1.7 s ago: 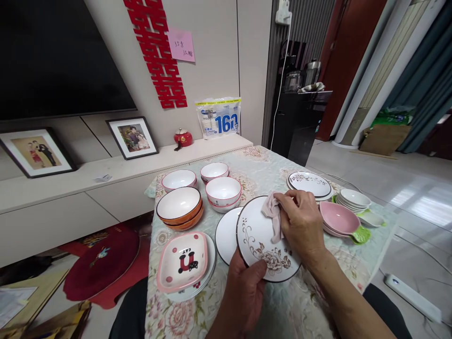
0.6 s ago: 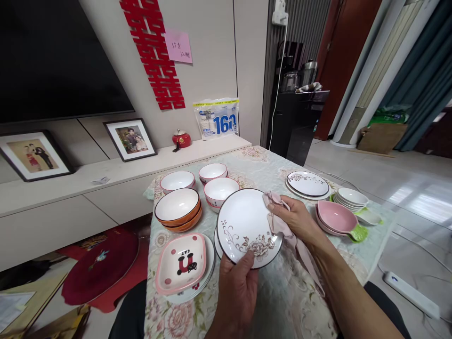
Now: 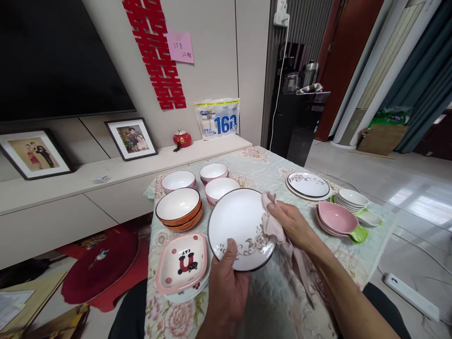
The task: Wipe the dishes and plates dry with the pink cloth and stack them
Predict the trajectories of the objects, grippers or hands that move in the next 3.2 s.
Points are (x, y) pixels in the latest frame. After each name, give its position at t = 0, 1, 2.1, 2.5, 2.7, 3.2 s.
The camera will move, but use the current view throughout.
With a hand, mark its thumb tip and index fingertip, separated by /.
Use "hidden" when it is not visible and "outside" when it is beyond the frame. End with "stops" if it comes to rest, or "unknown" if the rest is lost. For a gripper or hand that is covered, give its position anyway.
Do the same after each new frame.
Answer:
white floral plate with dark rim: (242, 230) (249, 233) (261, 242) (241, 229) (238, 229) (259, 240)
pink cloth: (274, 226) (263, 223) (253, 232) (277, 240) (291, 245) (295, 246)
left hand: (234, 235)/(220, 223) (235, 233)/(241, 224) (242, 239)/(249, 230) (225, 232)/(231, 222) (225, 232)/(221, 220) (239, 235)/(241, 225)
right hand: (268, 204)/(269, 218) (270, 220)/(260, 222) (263, 222)/(252, 225) unknown

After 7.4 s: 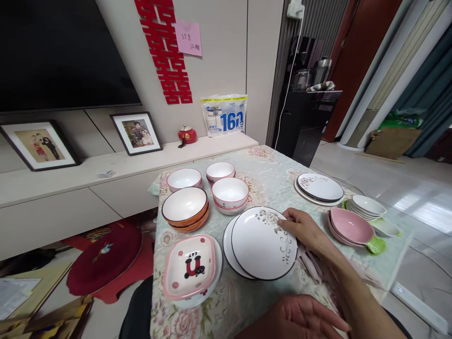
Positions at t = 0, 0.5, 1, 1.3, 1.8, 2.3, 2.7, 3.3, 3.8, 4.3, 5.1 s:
white floral plate with dark rim: (264, 242) (293, 234) (256, 232) (259, 235) (269, 243) (279, 243) (270, 250) (278, 255) (269, 249) (267, 248) (269, 244)
pink cloth: (311, 262) (311, 262) (311, 262) (307, 254) (294, 218) (254, 266) (281, 218) (269, 232) (278, 226) (277, 223) (291, 219)
right hand: (277, 222)/(285, 224) (299, 211)/(301, 210) (299, 224)/(294, 221) (304, 244)/(296, 237) (298, 211)/(298, 206) (260, 254)/(245, 248) (291, 211)/(280, 208) (274, 220)/(263, 218) (283, 217)/(273, 216) (283, 212)/(273, 208) (287, 213)/(281, 208)

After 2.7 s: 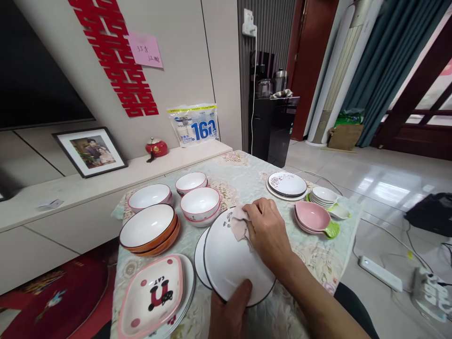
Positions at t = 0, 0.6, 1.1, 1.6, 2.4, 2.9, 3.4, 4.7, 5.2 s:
white floral plate with dark rim: (240, 256) (246, 261) (239, 256) (234, 256) (236, 251) (251, 267) hidden (232, 256) (242, 261)
pink cloth: (239, 223) (224, 240) (236, 232) (234, 230) (248, 223) (243, 232) (208, 251) (242, 237) (241, 235)
left hand: (246, 275)/(234, 257) (247, 282)/(237, 258) (243, 277)/(232, 258) (239, 276)/(227, 254) (236, 274)/(228, 255) (244, 276)/(238, 257) unknown
right hand: (252, 214)/(242, 213) (235, 226)/(224, 226) (246, 221)/(236, 222) (244, 217)/(235, 214) (248, 217)/(244, 212) (248, 221)/(236, 214) (211, 256)/(199, 254) (247, 228)/(239, 228) (239, 219)/(233, 207)

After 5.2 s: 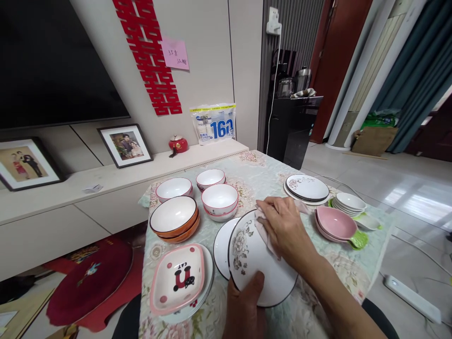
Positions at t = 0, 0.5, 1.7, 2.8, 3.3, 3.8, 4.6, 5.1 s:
white floral plate with dark rim: (263, 257) (241, 246) hidden (251, 251) (266, 258) (253, 253) (257, 252) (245, 248)
pink cloth: (267, 231) (274, 242) (246, 265) (234, 248) (238, 263) (264, 237) (257, 289) (264, 242)
left hand: (262, 268)/(252, 252) (243, 257)/(221, 241) unknown
right hand: (261, 216)/(255, 204) (265, 227)/(269, 232) (236, 249)/(240, 243) (244, 247)/(230, 245) (240, 247)/(233, 243) (267, 225)/(260, 222) (246, 263)/(237, 269) (270, 228)/(261, 229)

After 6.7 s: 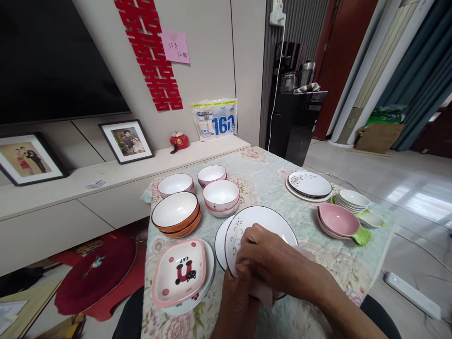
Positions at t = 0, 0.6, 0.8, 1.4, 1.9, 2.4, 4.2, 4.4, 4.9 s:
white floral plate with dark rim: (261, 250) (251, 247) (240, 242) (240, 238) (268, 213) (282, 269) (269, 251) (263, 252) (260, 244)
pink cloth: (263, 288) (268, 225) (274, 245) (276, 243) (291, 219) (276, 213) (263, 225) (256, 244) (251, 250)
left hand: (243, 261)/(253, 240) (247, 253)/(235, 239) (237, 250)/(222, 239) (238, 248)/(221, 234) (225, 243)/(266, 243) (252, 258)/(255, 239) (247, 252)/(238, 242) (265, 268)/(254, 242) (252, 260)/(242, 233)
right hand: (248, 259)/(241, 266) (271, 210)/(265, 206) (268, 221)/(275, 230) (262, 221)/(263, 219) (287, 202)/(290, 197) (287, 224)/(285, 224) (223, 267)/(218, 254) (253, 219)/(245, 205) (245, 231)/(231, 213)

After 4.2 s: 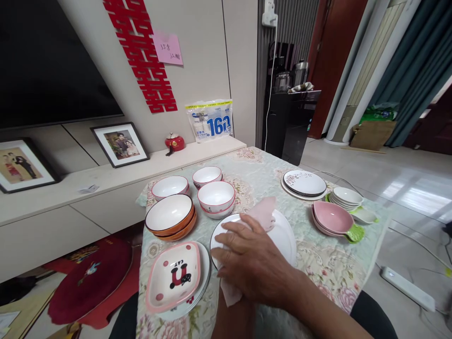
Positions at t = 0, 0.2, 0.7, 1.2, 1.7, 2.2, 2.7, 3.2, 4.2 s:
white floral plate with dark rim: (263, 252) (256, 253) (253, 245) (247, 242) (266, 266) (265, 251) (238, 247) (243, 248) (230, 242)
pink cloth: (256, 226) (249, 246) (244, 252) (268, 230) (278, 241) (238, 273) (246, 237) (256, 231) (240, 248)
left hand: (241, 254)/(232, 244) (257, 269)/(248, 243) (245, 261)/(236, 234) (243, 260)/(229, 233) (266, 281)/(262, 261) (255, 262)/(249, 254) (230, 249)/(221, 232) (228, 251)/(228, 232) (212, 248)/(217, 231)
right hand: (216, 270)/(211, 257) (247, 220)/(239, 206) (239, 233)/(225, 215) (264, 199)/(258, 205) (264, 215)/(257, 213) (229, 253)/(219, 244) (246, 229)/(243, 208) (255, 220)/(242, 214) (239, 236)/(231, 217)

